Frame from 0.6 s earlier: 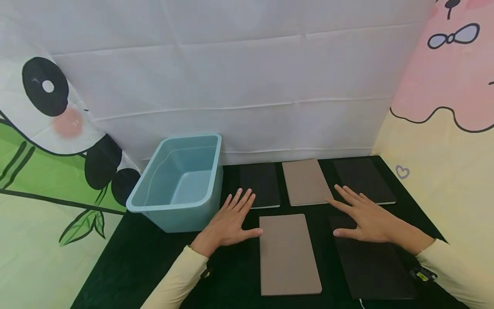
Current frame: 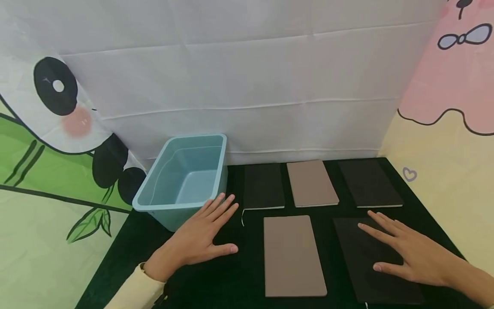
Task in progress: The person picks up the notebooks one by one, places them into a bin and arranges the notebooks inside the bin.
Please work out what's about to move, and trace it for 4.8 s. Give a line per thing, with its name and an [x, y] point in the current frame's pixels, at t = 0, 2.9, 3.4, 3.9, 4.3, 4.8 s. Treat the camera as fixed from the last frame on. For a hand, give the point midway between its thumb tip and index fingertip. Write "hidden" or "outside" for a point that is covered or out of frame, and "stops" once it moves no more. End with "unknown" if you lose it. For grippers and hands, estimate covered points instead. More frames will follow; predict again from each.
black notebook with ribbon: [372, 259] [372, 259] [372, 243] [372, 225] [355, 184] [321, 159]
left hand: [231, 225] [138, 199] stops
right hand: [357, 244] [382, 270] unknown

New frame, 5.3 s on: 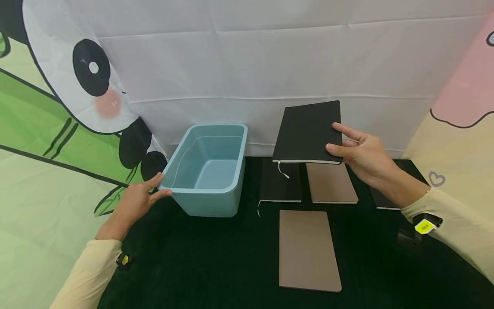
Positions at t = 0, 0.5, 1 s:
black notebook with ribbon: [310, 133] [270, 130] hidden
right hand: [321, 136] [279, 131] unknown

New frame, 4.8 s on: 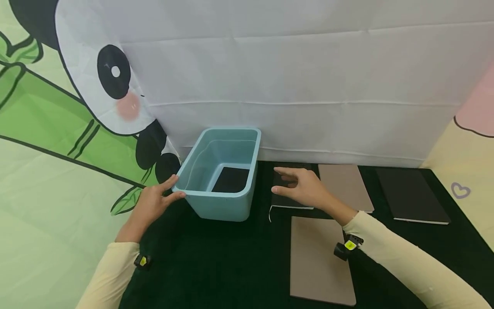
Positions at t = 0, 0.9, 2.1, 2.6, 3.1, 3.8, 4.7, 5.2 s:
tan notebook: [320, 259] [320, 259] [320, 259] [318, 258] [318, 259] [321, 261] [315, 256] [310, 221]
right hand: [266, 179] [318, 222] [323, 253] [321, 259] [321, 258] [320, 259] [322, 250] [326, 220]

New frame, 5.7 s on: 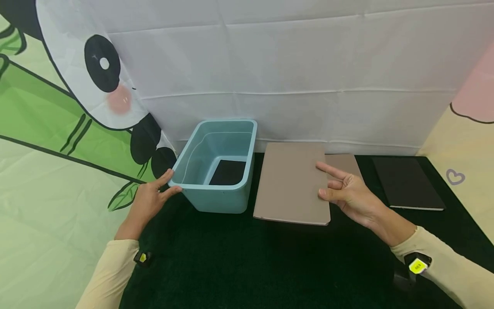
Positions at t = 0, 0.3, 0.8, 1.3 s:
tan notebook: [293, 183] [283, 162] [264, 139] hidden
right hand: [310, 176] [298, 155] [278, 130] unknown

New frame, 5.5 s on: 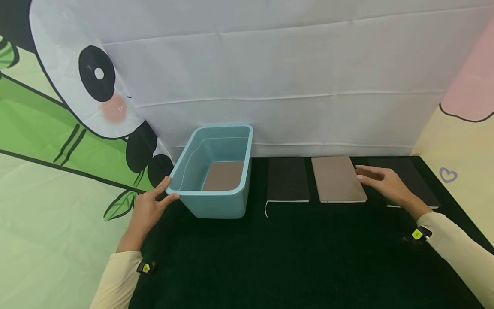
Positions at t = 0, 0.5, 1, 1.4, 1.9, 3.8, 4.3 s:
right hand: [350, 172] [393, 187] [414, 192] [415, 194] [411, 193] [416, 181] unknown

